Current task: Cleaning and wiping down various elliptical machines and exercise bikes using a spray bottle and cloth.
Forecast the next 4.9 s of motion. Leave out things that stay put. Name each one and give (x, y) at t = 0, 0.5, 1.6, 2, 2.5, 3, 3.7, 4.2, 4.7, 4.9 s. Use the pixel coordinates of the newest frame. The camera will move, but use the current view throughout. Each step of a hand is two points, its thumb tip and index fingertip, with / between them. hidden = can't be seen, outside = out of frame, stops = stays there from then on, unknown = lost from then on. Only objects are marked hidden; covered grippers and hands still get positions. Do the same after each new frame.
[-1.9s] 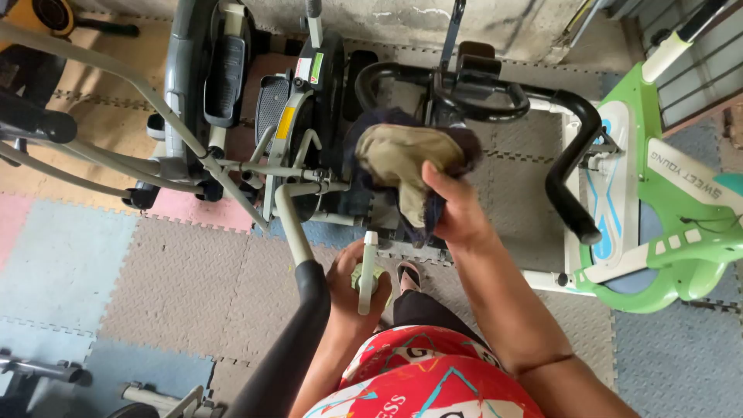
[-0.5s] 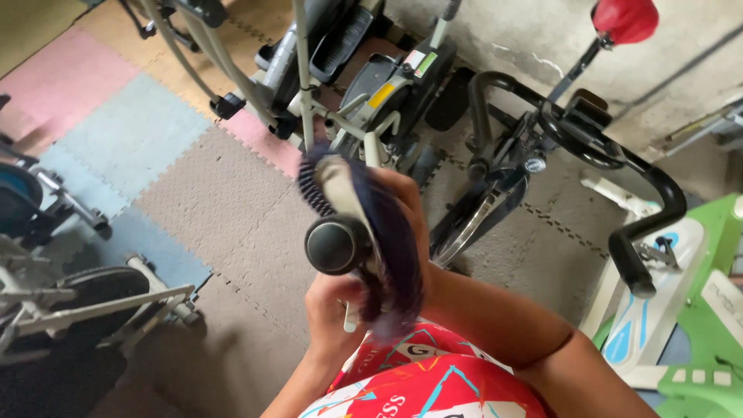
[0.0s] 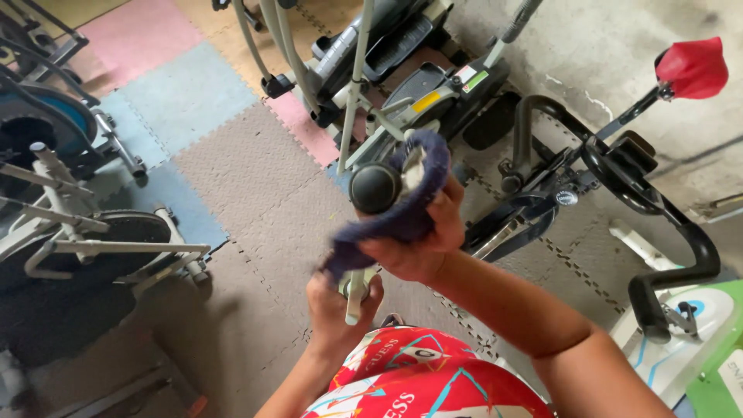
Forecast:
pale green spray bottle: (356, 290) (361, 285) (343, 231) (316, 192) (316, 167) (304, 161) (357, 171) (367, 174) (377, 191) (388, 188)
navy and beige cloth: (401, 207) (361, 196) (394, 154) (420, 148) (406, 150) (406, 144) (422, 156) (395, 157) (403, 134) (404, 143)
left hand: (375, 281)/(367, 264) (379, 281)/(363, 247) (357, 231)/(346, 201) (328, 197)/(324, 167) (324, 174)/(330, 145) (314, 167)/(322, 138) (367, 179)/(365, 148) (388, 180)/(375, 154) (387, 194)/(379, 170) (395, 193)/(391, 165)
right hand: (363, 236)/(420, 198) (338, 249)/(320, 186) (388, 144)/(389, 151) (418, 136)/(416, 132) (405, 169)/(405, 140) (404, 159)/(399, 147) (424, 130)/(407, 140) (399, 156)/(396, 166) (418, 119)/(400, 125) (419, 134)/(407, 136)

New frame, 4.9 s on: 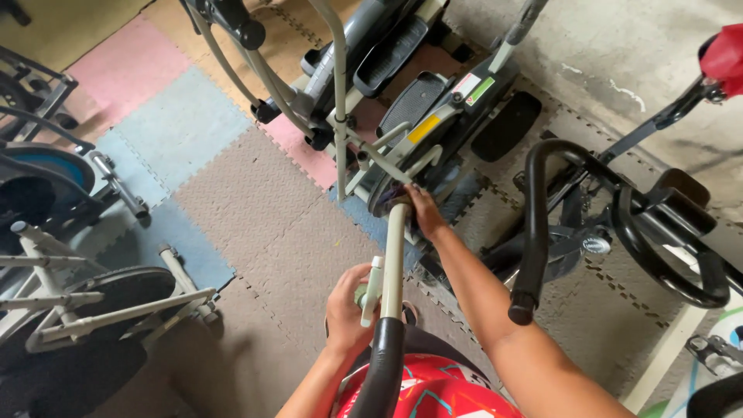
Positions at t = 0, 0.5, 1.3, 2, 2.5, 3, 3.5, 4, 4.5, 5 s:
pale green spray bottle: (369, 294) (366, 271) (373, 268) (358, 272) (361, 272) (355, 267) (330, 272) (344, 279) stops
navy and beige cloth: (395, 199) (405, 212) (411, 189) (383, 214) (418, 193) (392, 231) (377, 265) (397, 200) (423, 190) (415, 203)
left hand: (378, 298)/(371, 266) (380, 274)/(365, 245) (383, 270)/(372, 238) (371, 271)/(355, 245) (375, 270)/(360, 241) (371, 266)/(356, 234) (346, 271)/(328, 241) (363, 278)/(340, 253) (367, 272)/(344, 245) (366, 274)/(343, 247)
right hand: (411, 188)/(398, 189) (402, 211)/(395, 215) (410, 195)/(406, 195) (391, 223)/(382, 213) (419, 188)/(412, 188) (386, 261)/(399, 217) (371, 272)/(374, 255) (396, 191)/(394, 202) (410, 195)/(406, 200) (405, 190)/(404, 198)

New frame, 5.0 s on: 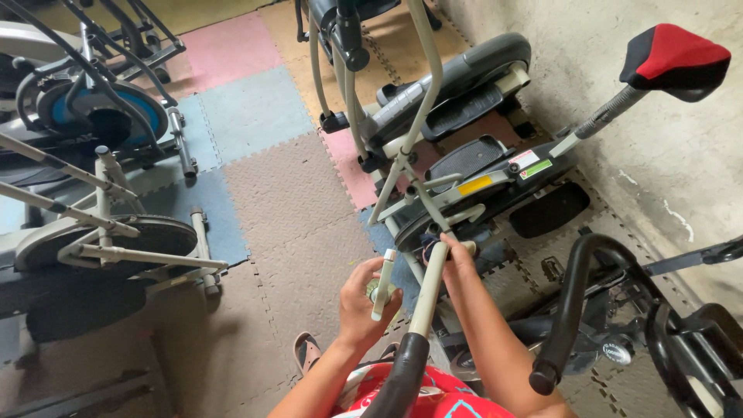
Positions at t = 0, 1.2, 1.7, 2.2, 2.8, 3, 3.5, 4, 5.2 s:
pale green spray bottle: (381, 288) (370, 293) (344, 297) (304, 294) (240, 289) (226, 282) (234, 244) (307, 195) (394, 157)
navy and beige cloth: (447, 248) (408, 306) (441, 283) (368, 302) (299, 258) (280, 256) (280, 210) (340, 168) (423, 165)
left hand: (398, 293)/(385, 261) (380, 305)/(376, 271) (352, 309)/(356, 274) (308, 312)/(318, 275) (238, 298)/(244, 277) (227, 292)/(233, 266) (233, 248)/(235, 230) (306, 201)/(310, 186) (396, 164)/(404, 151)
right hand: (442, 233)/(438, 240) (410, 320)/(405, 286) (444, 290)/(430, 288) (395, 292)/(371, 269) (320, 253)/(309, 238) (301, 249)/(287, 235) (305, 201)/(285, 193) (352, 168)/(343, 161) (411, 174)/(421, 154)

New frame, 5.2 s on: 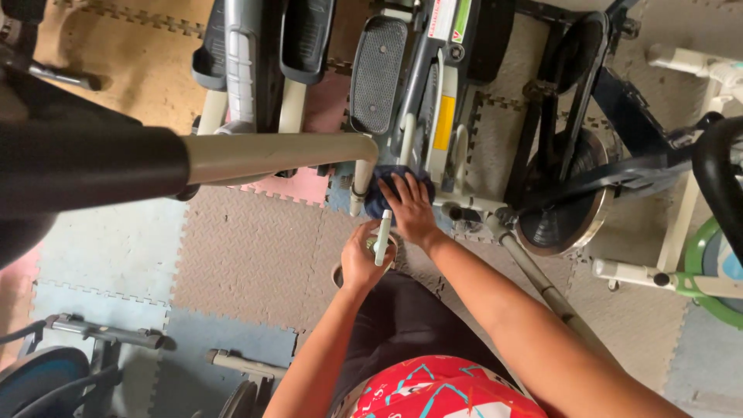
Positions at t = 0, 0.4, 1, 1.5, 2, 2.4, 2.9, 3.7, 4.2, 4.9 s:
pale green spray bottle: (380, 243) (390, 240) (412, 226) (422, 217) (441, 205) (460, 188) (466, 177) (447, 162) (437, 161) (438, 146)
navy and beige cloth: (395, 190) (391, 185) (464, 190) (463, 171) (461, 173) (460, 139) (453, 132) (466, 151) (438, 105) (439, 127)
left hand: (391, 248)/(379, 222) (400, 246)/(392, 219) (417, 235)/(419, 211) (426, 229)/(433, 201) (445, 217)/(453, 187) (467, 197)/(469, 170) (476, 184)/(474, 157) (455, 170)/(448, 142) (446, 168)/(438, 138) (447, 151)/(435, 123)
right hand: (393, 211)/(381, 182) (386, 211)/(378, 176) (457, 210)/(477, 183) (442, 184)/(457, 161) (449, 196)/(458, 163) (451, 150)/(456, 125) (451, 126)/(446, 121) (455, 171)/(467, 139) (433, 126)/(432, 94) (433, 154)/(423, 126)

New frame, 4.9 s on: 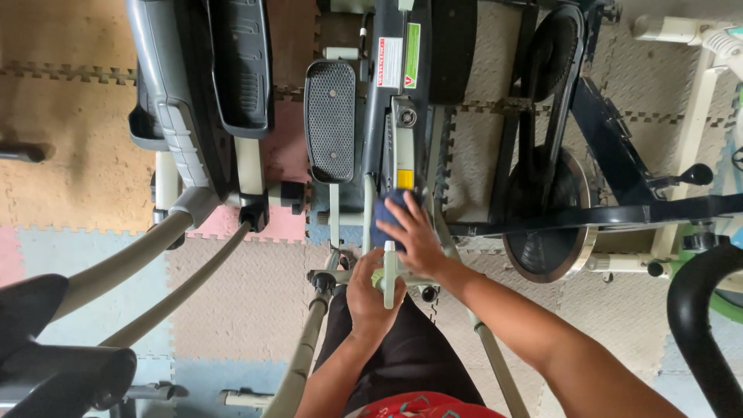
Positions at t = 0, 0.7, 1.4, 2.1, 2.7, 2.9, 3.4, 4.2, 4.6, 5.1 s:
pale green spray bottle: (387, 278) (378, 295) (378, 323) (391, 342) (407, 322) (406, 319) (399, 343) (355, 360) (337, 353) (339, 342)
navy and beige cloth: (395, 216) (380, 148) (385, 246) (424, 237) (419, 180) (420, 181) (422, 236) (420, 289) (363, 252) (360, 191)
left hand: (397, 279)/(381, 250) (388, 296)/(377, 268) (383, 323)/(376, 294) (393, 347)/(397, 318) (411, 323)/(414, 297) (410, 322)/(413, 295) (402, 346)/(413, 317) (365, 363)/(364, 332) (349, 358)/(342, 325) (352, 345)/(346, 313)
right hand: (393, 244)/(376, 223) (381, 171)/(374, 149) (376, 268)/(375, 253) (412, 261)/(419, 226) (416, 183)/(417, 172) (416, 184)/(421, 171) (414, 265)/(415, 232) (398, 296)/(416, 278) (352, 272)/(344, 246) (361, 208)/(356, 184)

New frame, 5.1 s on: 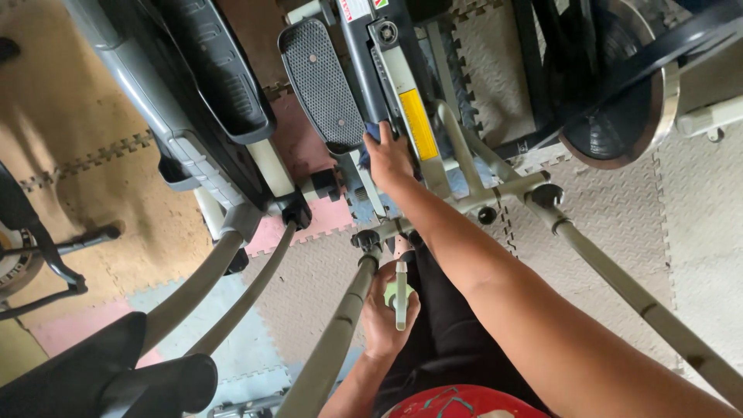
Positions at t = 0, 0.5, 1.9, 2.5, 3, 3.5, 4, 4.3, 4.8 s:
pale green spray bottle: (399, 295) (399, 292) (370, 364) (347, 388) (337, 405) outside outside (362, 415) outside
navy and beige cloth: (373, 142) (363, 143) (349, 276) outside (363, 276) (310, 357) (368, 248) (355, 262) outside
left hand: (414, 294)/(395, 263) (413, 291)/(393, 259) (385, 366)/(356, 334) (362, 390)/(333, 359) (354, 403)/(323, 373) outside/(328, 396) outside/(341, 394) (378, 416)/(335, 387) outside
right hand: (379, 159)/(365, 136) (370, 162)/(353, 130) (354, 267)/(331, 262) outside (346, 296)/(341, 273) (345, 359)/(287, 344) (373, 219)/(360, 214) (373, 216)/(355, 216) outside

